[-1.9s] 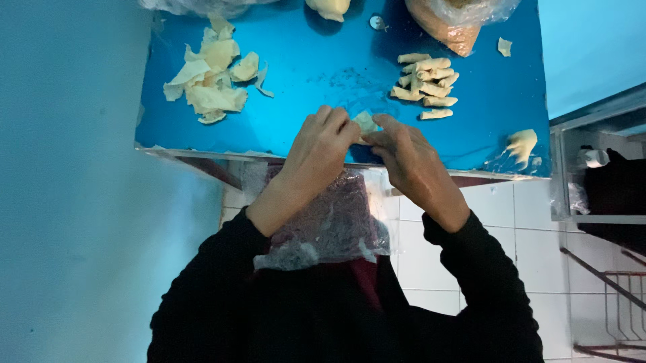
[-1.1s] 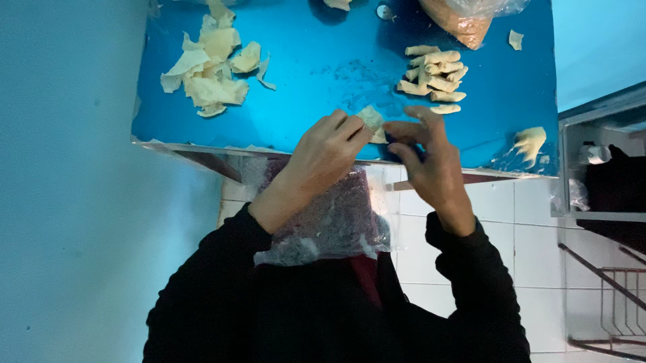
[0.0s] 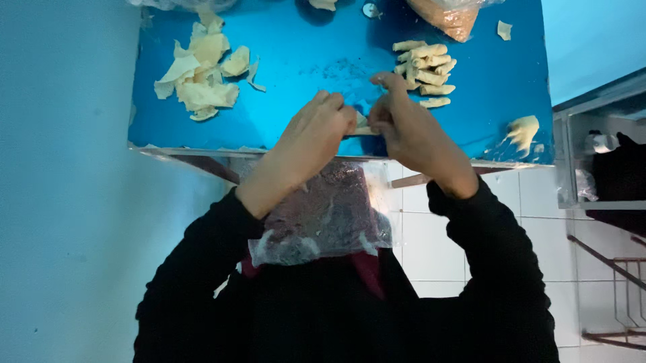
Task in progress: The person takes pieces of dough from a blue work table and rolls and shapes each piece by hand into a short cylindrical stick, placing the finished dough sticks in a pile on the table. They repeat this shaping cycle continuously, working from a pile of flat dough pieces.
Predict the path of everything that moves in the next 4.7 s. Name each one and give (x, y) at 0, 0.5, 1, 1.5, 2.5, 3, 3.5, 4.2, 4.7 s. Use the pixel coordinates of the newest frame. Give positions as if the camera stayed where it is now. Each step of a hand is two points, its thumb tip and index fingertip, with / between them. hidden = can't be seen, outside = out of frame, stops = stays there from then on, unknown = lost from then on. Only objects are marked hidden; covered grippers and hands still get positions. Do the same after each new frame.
bunch of rolled dough sticks: (426, 69) (426, 69) (426, 69) (436, 75) (329, 49) (355, 145) (330, 236) (394, 222) hidden
left hand: (342, 129)/(347, 125) (349, 145)/(344, 109) (372, 77)/(369, 21) (414, 88)/(453, 28) (287, 29)/(324, 15) (322, 143)/(332, 121) (341, 244)/(331, 209) (313, 265)/(313, 240) (276, 301)/(281, 291)
right hand: (377, 126)/(373, 82) (380, 132)/(368, 101) (430, 87)/(462, 55) (439, 73)/(469, 45) (408, 97)/(411, 53) (415, 133)/(377, 98) (353, 214)/(320, 216) (412, 207)/(395, 200) (402, 168)/(393, 164)

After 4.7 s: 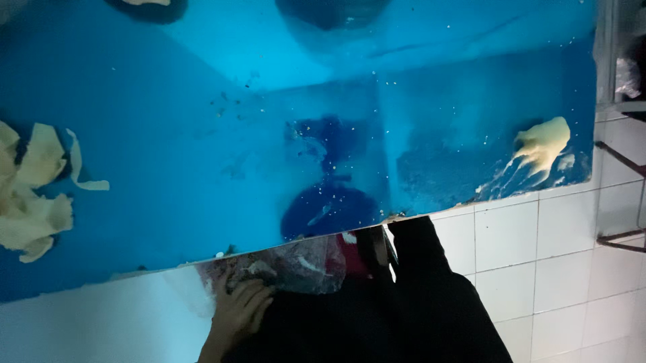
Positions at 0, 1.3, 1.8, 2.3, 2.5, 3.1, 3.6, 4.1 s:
left hand: (268, 299)/(271, 289) (223, 245)/(193, 233) (166, 254)/(155, 258) outside outside outside outside (76, 175)/(79, 94)
right hand: (385, 121)/(374, 116) (373, 241)/(366, 225) unknown

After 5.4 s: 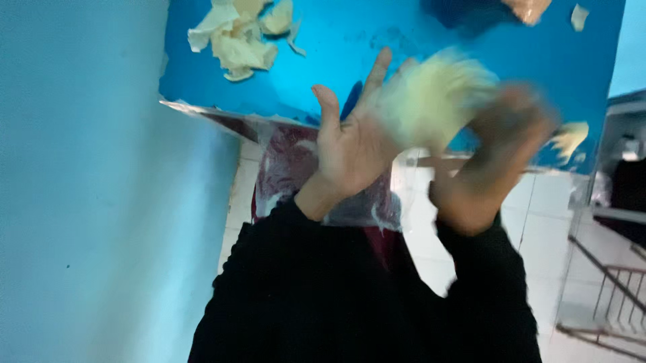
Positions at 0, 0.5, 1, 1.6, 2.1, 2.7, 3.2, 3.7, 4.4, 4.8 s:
thick stack of dough wrappers: (432, 99) (409, 115) (391, 102) (266, 16) (243, 15) (254, 8) (290, 20) outside outside outside
wedge-shaped stack of dough wrappers: hidden hidden hidden hidden hidden hidden outside (436, 21) (349, 108) (344, 63)
small dough wrapper roll: hidden hidden hidden (621, 39) (415, 97) stops
left hand: (311, 83)/(392, 47) (354, 92)/(407, 76) (367, 95)/(379, 65) (265, 31)/outside (219, 0)/outside (226, 2)/outside (260, 3)/outside outside (275, 68)/(340, 9) (199, 69)/outside
right hand: (415, 141)/(473, 91) (427, 111)/(514, 28) (425, 110)/(473, 43) (592, 64)/(625, 39) (492, 135)/(517, 99) (268, 47)/outside outside (448, 34)/outside (381, 104)/(405, 53) (370, 50)/outside

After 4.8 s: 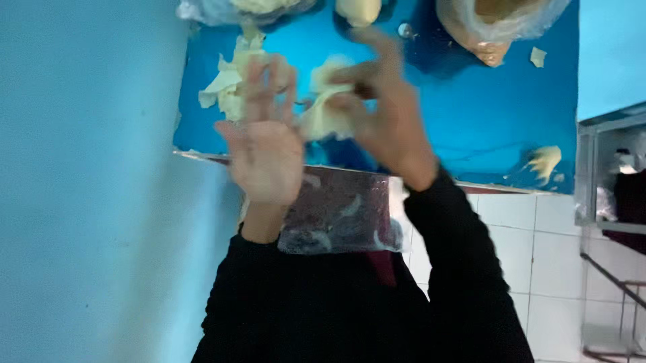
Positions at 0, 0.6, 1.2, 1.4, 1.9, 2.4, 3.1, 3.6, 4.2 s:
wedge-shaped stack of dough wrappers: (329, 109) (294, 97) stops
small dough wrapper roll: (392, 131) (392, 131) (385, 147) (381, 149) (377, 144) (380, 147) (370, 143) (380, 147) (382, 144)
left hand: (212, 123)/(253, 62) (372, 169)/(378, 148) (359, 161)/(364, 156) (357, 159)/(360, 157) (367, 172)/(365, 157) (366, 175)/(365, 158) (356, 153)/(346, 153) (362, 156)/(354, 155) (356, 170)/(372, 150)
right hand: (350, 97)/(367, 49) (533, 204)/(528, 161) (426, 152)/(399, 137) (407, 144)/(371, 132) (409, 158)/(389, 147) outside (368, 148)/(380, 116) (407, 156)/(415, 119) (408, 152)/(415, 111)

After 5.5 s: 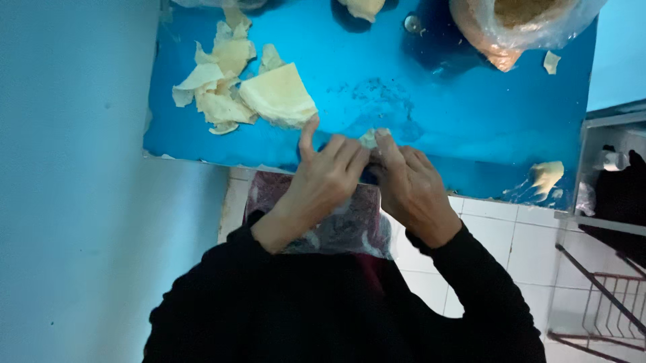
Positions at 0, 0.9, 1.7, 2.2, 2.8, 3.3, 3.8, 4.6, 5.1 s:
small dough wrapper roll: (371, 142) (369, 137) (441, 107) stops
small dough wrapper roll: hidden hidden hidden (412, 57) (370, 156) (370, 157) (376, 146) stops
left hand: (358, 155)/(359, 153) (352, 163)/(353, 138) (283, 151)/(279, 117) (276, 153)/(279, 117) (360, 170)/(352, 154) (362, 152)/(365, 136) (369, 161)/(359, 121) (354, 180)/(356, 160) (354, 185)/(357, 163)
right hand: (376, 165)/(383, 132) (388, 153)/(384, 125) (293, 118)/(288, 61) (419, 82)/(433, 66) (544, 226)/(529, 192) (381, 154)/(407, 103) (398, 146)/(429, 99) (400, 159)/(375, 142) outside

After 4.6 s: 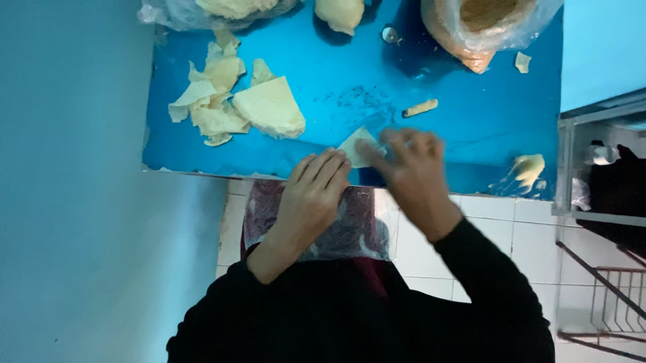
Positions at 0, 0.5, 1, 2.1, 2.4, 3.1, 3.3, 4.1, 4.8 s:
left hand: (346, 182)/(347, 162) (347, 186)/(347, 164) (339, 169)/(329, 155) (346, 174)/(354, 156) (345, 176)/(357, 156) (349, 167)/(355, 158) (348, 167)/(354, 157) (350, 164)/(354, 150) (348, 170)/(347, 143)
right hand: (388, 158)/(363, 144) outside outside (386, 160)/(391, 124) (397, 159)/(400, 121) (394, 156)/(398, 122) (388, 163)/(388, 124) (372, 163)/(374, 130) (363, 153)/(368, 123)

